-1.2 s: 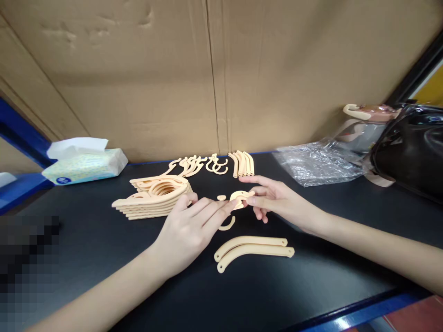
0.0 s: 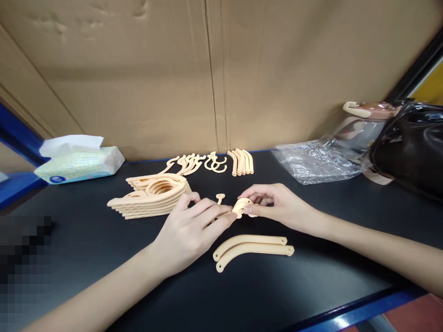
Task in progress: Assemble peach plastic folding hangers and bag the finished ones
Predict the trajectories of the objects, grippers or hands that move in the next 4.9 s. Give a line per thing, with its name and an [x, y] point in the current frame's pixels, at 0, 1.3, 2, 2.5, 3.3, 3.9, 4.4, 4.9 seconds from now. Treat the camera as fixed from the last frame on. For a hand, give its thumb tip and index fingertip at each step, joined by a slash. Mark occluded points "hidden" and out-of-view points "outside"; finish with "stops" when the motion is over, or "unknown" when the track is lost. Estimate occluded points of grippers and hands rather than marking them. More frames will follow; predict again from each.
small notched peach hanger extension: [242, 204] [248, 208] [251, 211] [253, 219] [248, 200] [248, 198] stops
small notched peach hanger extension: [240, 211] [247, 198] stops
left hand: [224, 216]/[235, 216] [232, 230]/[237, 202] [232, 237]/[242, 213] [233, 236]/[239, 209] [232, 232]/[235, 204] [231, 230]/[238, 205] [230, 231]/[235, 204] [214, 215]/[209, 223]
right hand: [243, 211]/[238, 205] [254, 197]/[250, 200] [255, 198]/[251, 191] [258, 207]/[262, 205] [255, 193]/[253, 187] [254, 194]/[253, 191] [256, 191]/[255, 190] [256, 187]/[254, 184]

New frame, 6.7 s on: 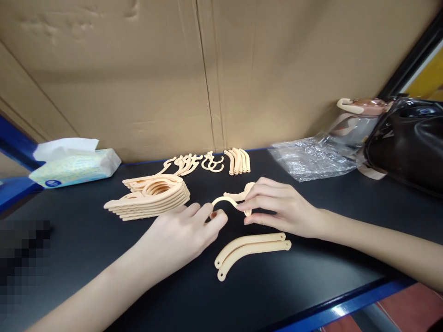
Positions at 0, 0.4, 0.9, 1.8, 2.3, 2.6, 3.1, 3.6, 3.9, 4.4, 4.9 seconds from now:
peach plastic hanger hook: [228, 200] [234, 198] [236, 200] [239, 191] [240, 190] [241, 190] [241, 189] [242, 189] [243, 189] [244, 189] [248, 186]
long curved peach hanger arm: [253, 246] [253, 246] [253, 246] [260, 244] [263, 249] [266, 258] [228, 255] [203, 246] [210, 231] [197, 225] [209, 223]
left hand: [212, 219]/[212, 220] [218, 215]/[219, 217] [218, 218]/[222, 220] [234, 253]/[218, 258] [234, 254]/[221, 249] [229, 232]/[222, 232] [218, 206]/[220, 211] [213, 195]/[218, 204] [219, 211]/[223, 215] [216, 224]/[214, 232] [225, 225]/[224, 224]
right hand: [247, 223]/[238, 214] [245, 230]/[236, 222] [248, 249]/[234, 220] [242, 210]/[229, 204] [241, 213]/[233, 209] [241, 211]/[232, 207] [241, 213]/[233, 209] [241, 214]/[240, 214] [241, 215]/[240, 213] [243, 213]/[238, 211] [244, 203]/[238, 202]

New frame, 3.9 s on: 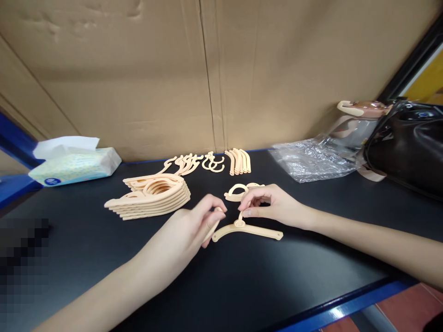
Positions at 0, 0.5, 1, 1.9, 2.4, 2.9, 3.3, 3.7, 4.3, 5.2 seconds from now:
long curved peach hanger arm: [211, 231] [198, 225] [209, 223] [209, 223] [209, 224] [206, 222] [205, 224] [204, 222] [204, 223] [199, 223]
left hand: [220, 211]/[224, 215] [217, 224]/[215, 232] [226, 225]/[225, 224] [227, 225]/[224, 229] [229, 228]/[225, 230] [231, 229]/[224, 231] [231, 226]/[223, 230] [230, 225]/[225, 226] [230, 225]/[225, 225] [235, 225]/[228, 236]
right hand: [242, 215]/[241, 213] [244, 213]/[239, 211] [245, 203]/[239, 202] [244, 209]/[239, 207] [243, 210]/[241, 212] [241, 209]/[241, 212] [241, 206]/[243, 209] [241, 207]/[243, 212] [240, 208]/[242, 212] [235, 221]/[236, 226]

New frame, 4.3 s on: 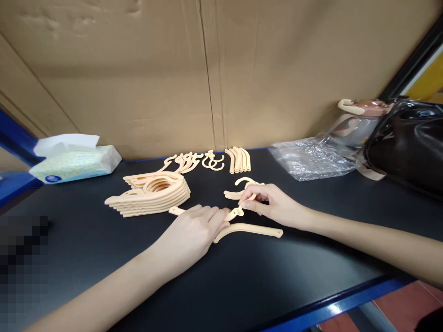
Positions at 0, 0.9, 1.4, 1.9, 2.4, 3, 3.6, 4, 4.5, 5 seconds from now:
peach plastic hanger hook: [250, 184] [243, 189] [232, 192] [235, 193] [235, 193] [223, 192] [229, 193] [235, 201] stops
long curved peach hanger arm: [204, 219] [199, 220] [206, 238] [203, 236] [204, 236] [189, 251] [192, 250] [193, 258] stops
left hand: [229, 222]/[225, 222] [235, 222]/[227, 233] [229, 217]/[224, 224] [229, 215]/[230, 214] [229, 216]/[229, 214] [229, 215]/[221, 219] [229, 211]/[236, 207] [235, 222]/[243, 215] [237, 226]/[242, 224] [238, 225]/[240, 223]
right hand: [239, 205]/[241, 209] [235, 218]/[235, 223] [241, 235]/[226, 221] [243, 236]/[242, 228] [244, 224]/[242, 226] [243, 230]/[244, 223] [243, 227]/[252, 223] [242, 232]/[249, 222] [242, 234]/[254, 225] [241, 231]/[255, 224]

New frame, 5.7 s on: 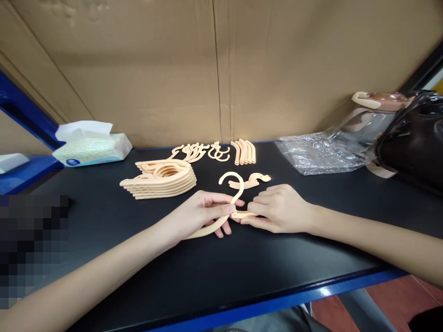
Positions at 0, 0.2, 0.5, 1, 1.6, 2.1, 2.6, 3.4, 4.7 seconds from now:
long curved peach hanger arm: [204, 231] [205, 231] [207, 229] [209, 227] [210, 228] [196, 226] [182, 224] [185, 219] [206, 226]
long curved peach hanger arm: [251, 214] [251, 214] [252, 213] [253, 213] [253, 213] [255, 213] [252, 212] [247, 200] [241, 193]
left hand: [242, 209]/[245, 207] [243, 208]/[245, 206] [242, 203]/[245, 204] [242, 202]/[245, 204] [240, 205]/[245, 208] [237, 213]/[224, 234] [233, 220]/[214, 230] [236, 223]/[213, 235] [243, 235]/[214, 236]
right hand: [243, 219]/[257, 215] [244, 218]/[256, 215] [244, 216]/[257, 214] [243, 216]/[257, 213] [242, 215]/[258, 215] [240, 221]/[258, 215] [241, 223]/[257, 212] [239, 221]/[243, 187] [244, 214]/[241, 207]

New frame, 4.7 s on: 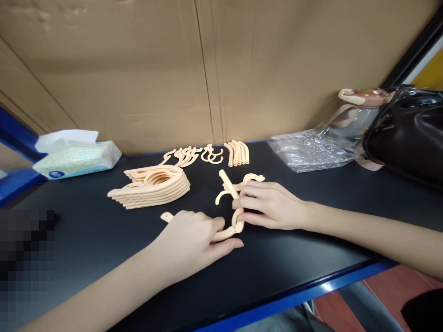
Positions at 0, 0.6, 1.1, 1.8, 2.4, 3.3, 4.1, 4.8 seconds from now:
peach plastic hanger hook: [229, 194] [244, 205] [244, 205] [253, 193] [249, 180] [250, 178] [251, 180] [246, 181]
long curved peach hanger arm: [201, 233] [248, 223] [248, 221] [252, 213] [249, 197] [250, 194] [248, 197] [245, 207]
long curved peach hanger arm: [235, 196] [244, 197] [243, 199] [255, 186] [256, 172] [257, 171] [258, 171] [251, 172]
small notched peach hanger extension: [243, 184] [243, 184] [243, 184] [243, 184] [223, 201] [228, 213] [217, 204] [221, 208]
left hand: [239, 240]/[210, 242] [230, 229]/[218, 233] [229, 225]/[226, 223] [229, 212]/[231, 187] [226, 208]/[219, 199] [223, 214]/[223, 218] [219, 205]/[209, 216] [223, 211]/[214, 222]
right hand: [238, 218]/[236, 211] [253, 199]/[248, 198] [251, 203]/[254, 202] [258, 213]/[260, 220] [254, 199]/[251, 198] [247, 197]/[241, 192] [246, 202]/[235, 194] [241, 211]/[246, 210]

